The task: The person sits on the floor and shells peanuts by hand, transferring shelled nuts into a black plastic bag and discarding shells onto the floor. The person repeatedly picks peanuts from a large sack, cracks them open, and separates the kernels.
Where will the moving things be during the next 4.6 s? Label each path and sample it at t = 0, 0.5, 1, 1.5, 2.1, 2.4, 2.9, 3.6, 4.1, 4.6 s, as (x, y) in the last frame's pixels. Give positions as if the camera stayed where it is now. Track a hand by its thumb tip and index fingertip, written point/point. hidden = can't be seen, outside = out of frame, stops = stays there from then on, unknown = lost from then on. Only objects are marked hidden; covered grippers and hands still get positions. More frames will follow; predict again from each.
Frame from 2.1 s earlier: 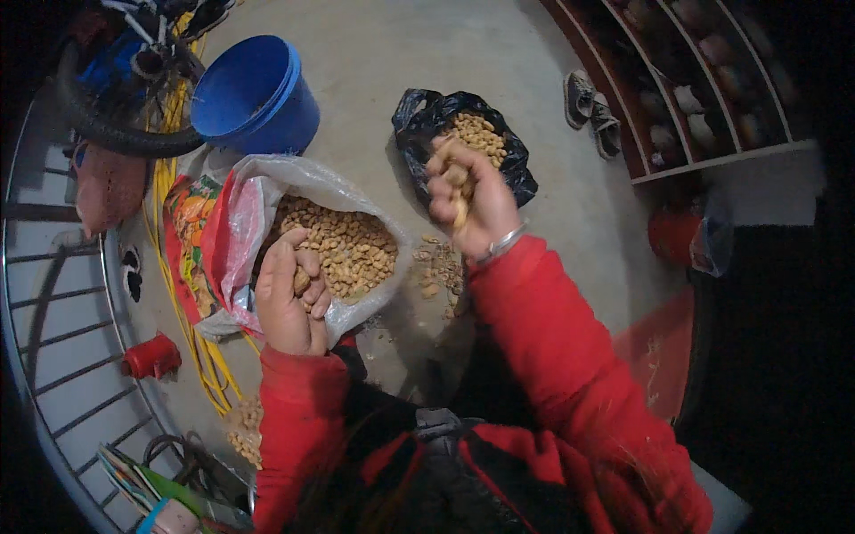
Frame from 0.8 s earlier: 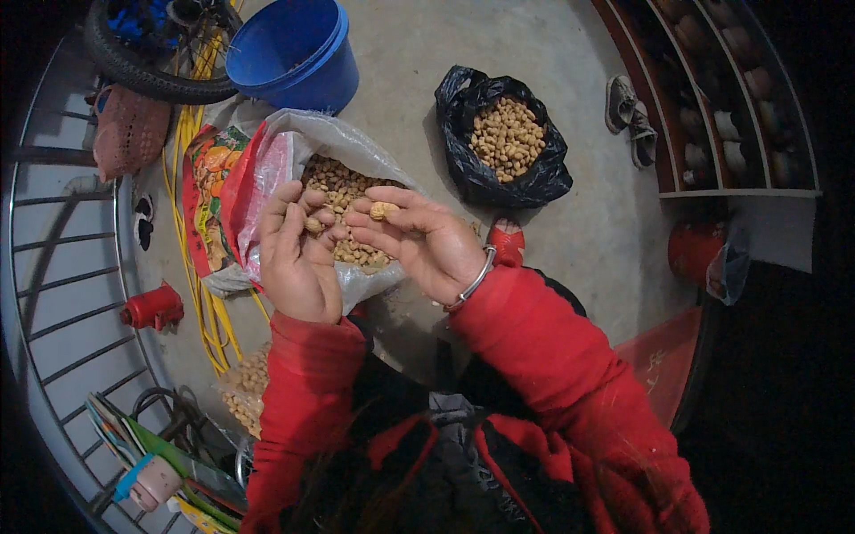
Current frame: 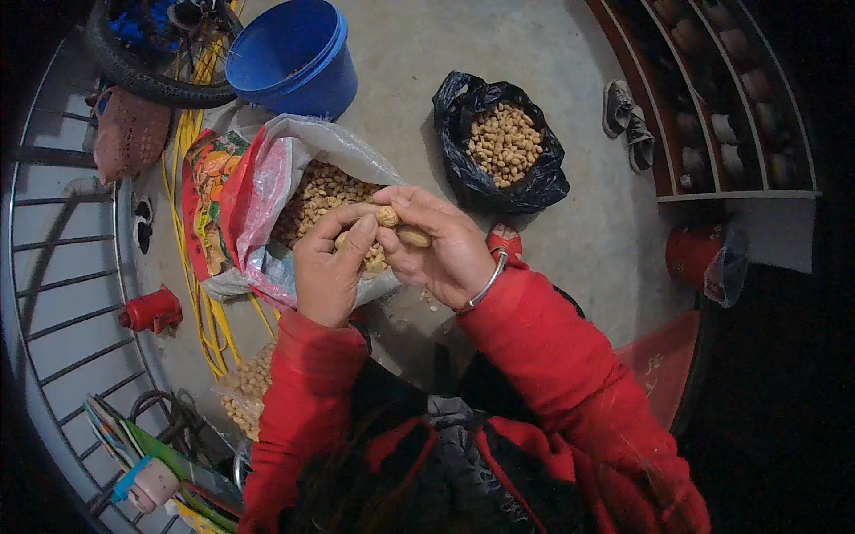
black plastic bag of peanuts: (502, 146) (502, 146) (502, 146) (502, 146) (502, 146) (502, 146) (496, 156) (511, 150) (509, 167) (501, 168)
single peanut: (386, 215) (443, 169) (393, 119) (393, 119) (393, 119) (393, 119) hidden hidden hidden hidden
left hand: (367, 224)/(373, 217) (350, 223)/(349, 213) (333, 213)/(337, 207) (358, 217)/(360, 185) (363, 186)/(367, 179) (389, 148)/(385, 140) (381, 138)/(385, 125) (489, 141)/(494, 127) (515, 126)/(520, 114) (489, 126)/(487, 125)
right hand: (402, 196)/(386, 204) (400, 198)/(389, 193) (424, 194)/(411, 187) (433, 192)/(407, 201) (530, 134)/(518, 137) (549, 169)/(551, 171) (538, 180)/(557, 177) (580, 183)/(579, 167) (572, 199)/(571, 184) (573, 201)/(572, 188)

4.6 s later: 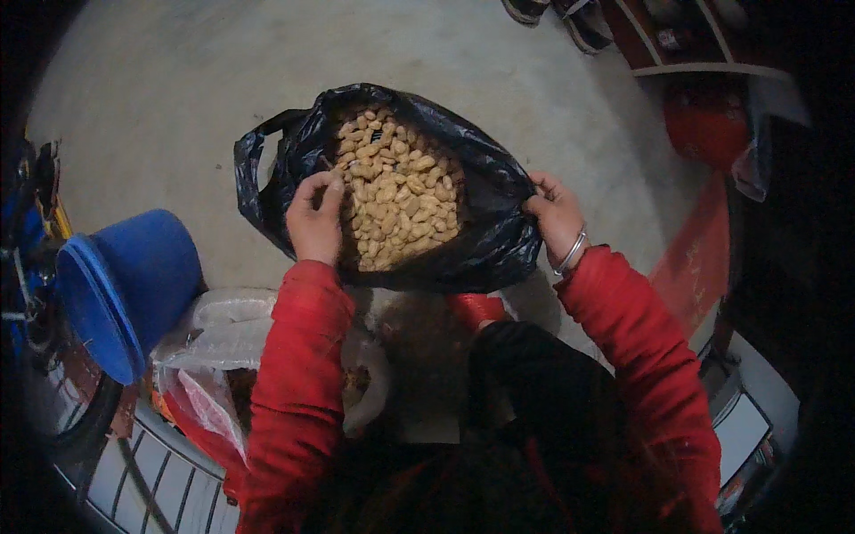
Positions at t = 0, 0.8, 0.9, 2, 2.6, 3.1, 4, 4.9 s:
black plastic bag of peanuts: (401, 191) (381, 195) stops
white and red woven peanut sack: (254, 374) (254, 374) (254, 374) (273, 374) (262, 394) stops
single peanut: (334, 172) (333, 387) (333, 395) hidden hidden hidden hidden hidden
handful of peanuts: hidden hidden hidden hidden hidden hidden (270, 517) outside
left hand: (335, 183)/(333, 179) (309, 403)/(296, 399) (309, 411)/(297, 407) (345, 400)/(325, 386) (341, 434)/(335, 428) (298, 330)/(276, 320) (247, 518)/(245, 507) outside
right hand: (523, 205)/(513, 179) (334, 401)/(326, 379) (334, 408)/(326, 388) (361, 344)/(356, 317) (309, 312)/(327, 308) (322, 376)/(329, 372) outside/(288, 521) outside

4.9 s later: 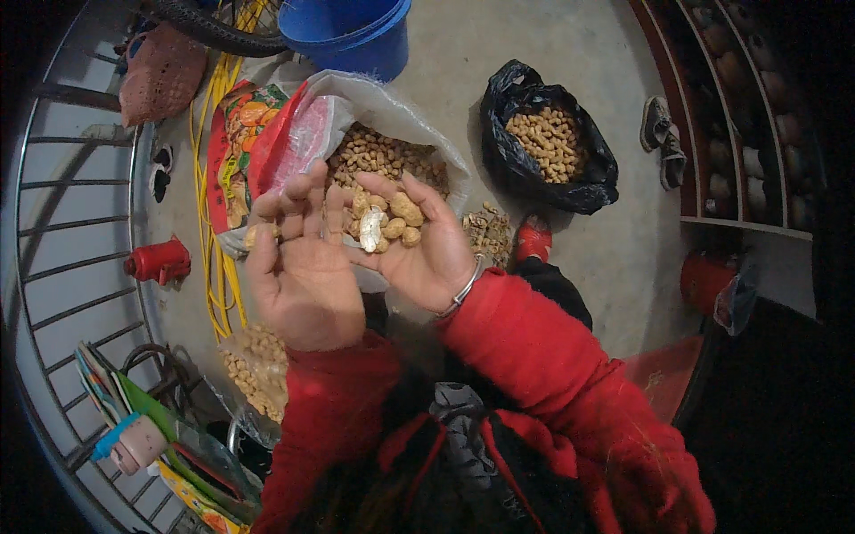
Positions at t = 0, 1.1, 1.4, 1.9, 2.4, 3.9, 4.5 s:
handful of peanuts: (385, 220) (513, 171) (486, 191) (470, 213) (468, 220) (473, 214) (480, 214)
left hand: (257, 235)/(271, 191) (439, 252)/(442, 226) (444, 209)/(436, 181) (434, 215)/(425, 196) (426, 209)/(416, 203) (355, 197)/(385, 189) (353, 205)/(377, 201)
right hand: (409, 175)/(362, 174) (544, 140)/(497, 120) (517, 153)/(468, 138) (480, 175)/(452, 163) (451, 199)/(434, 189) (489, 170)/(445, 179) (494, 169)/(448, 173)

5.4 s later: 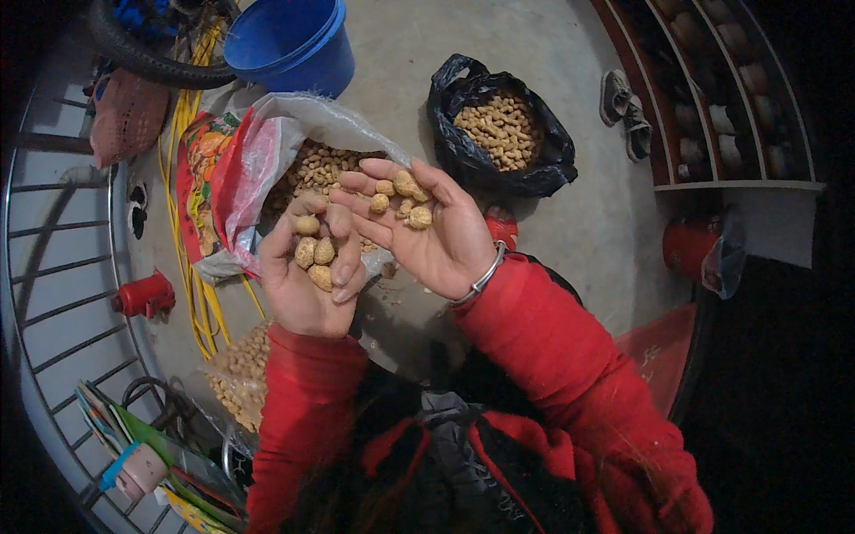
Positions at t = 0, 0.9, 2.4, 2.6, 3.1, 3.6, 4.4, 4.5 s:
handful of peanuts: (403, 199) (591, 222) (560, 224) (577, 237) (530, 217) (419, 208) (402, 234) (404, 231)
left hand: (285, 212)/(320, 207) (427, 163)/(424, 170) (431, 257)/(423, 253) (479, 182)/(464, 171) (410, 244)/(411, 229) (403, 246)/(390, 218) (291, 224)/(327, 217) (282, 221)/(323, 216)
right hand: (417, 157)/(370, 164) (604, 176)/(591, 185) (582, 195)/(547, 196) (596, 202)/(563, 198) (558, 182)/(513, 164) (453, 162)/(394, 162) (423, 173)/(362, 195) (427, 172)/(365, 191)

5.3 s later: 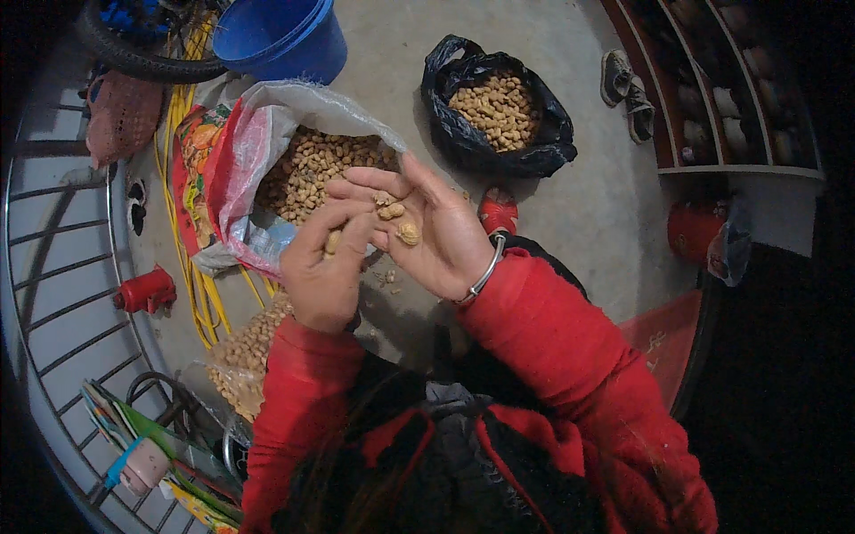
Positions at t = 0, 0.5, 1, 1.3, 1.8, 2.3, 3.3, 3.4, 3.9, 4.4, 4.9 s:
handful of peanuts: (397, 218) (388, 205) (379, 207) (306, 193) hidden hidden hidden hidden hidden hidden hidden
handful of peanuts: hidden hidden hidden hidden hidden hidden (350, 210) (338, 190) (290, 229) (308, 214) (341, 209)
left hand: (362, 220)/(364, 207) (330, 209)/(344, 198) (379, 216)/(373, 190) (324, 189)/(319, 176) (518, 73)/(489, 39) (328, 198)/(317, 193) (357, 214)/(355, 208) (346, 190)/(342, 183) (268, 216)/(253, 194) (209, 236)/(217, 196) (184, 223)/(193, 198)
right hand: (414, 150)/(351, 172) (404, 169)/(373, 174) (394, 188)/(371, 177) (401, 228)/(385, 203) (425, 357)/(418, 331) (459, 307)/(436, 262) (435, 278)/(413, 247) (424, 278)/(403, 247) (323, 170)/(274, 177) (333, 162)/(281, 163) (360, 155)/(313, 164)

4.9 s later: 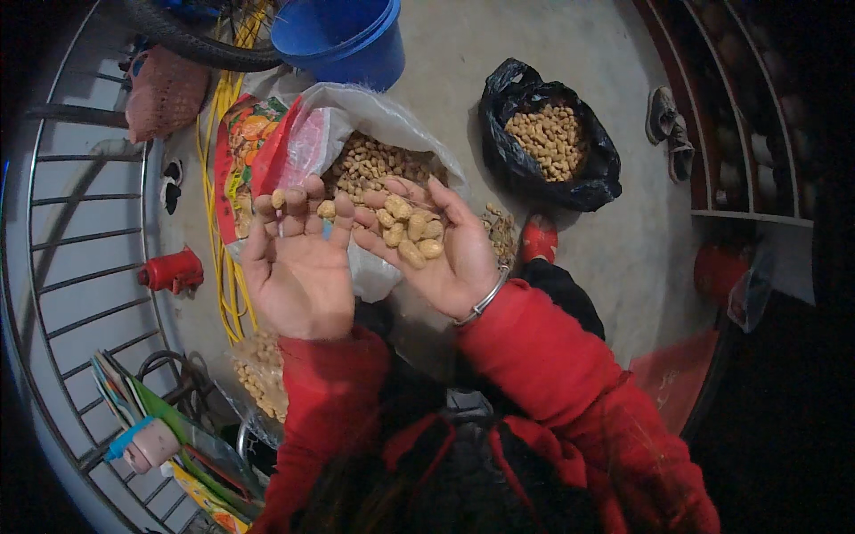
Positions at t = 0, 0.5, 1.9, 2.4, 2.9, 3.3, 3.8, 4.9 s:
handful of peanuts: (412, 230) (416, 231) (446, 227) (468, 207) (473, 205) (541, 190) (631, 214) (559, 248)
left hand: (251, 225)/(263, 200) (287, 214)/(297, 196) (353, 218)/(348, 192) (470, 232)/(442, 190) (474, 226)/(456, 200) (380, 186)/(384, 176) (559, 113)/(538, 93) (435, 293)/(430, 283)
right hand: (437, 179)/(388, 181) (441, 181)/(394, 182) (473, 180)/(424, 176) (498, 164)/(453, 154) (501, 161)/(459, 153) (565, 157)/(534, 145) (655, 188)/(639, 178) (577, 223)/(548, 239)

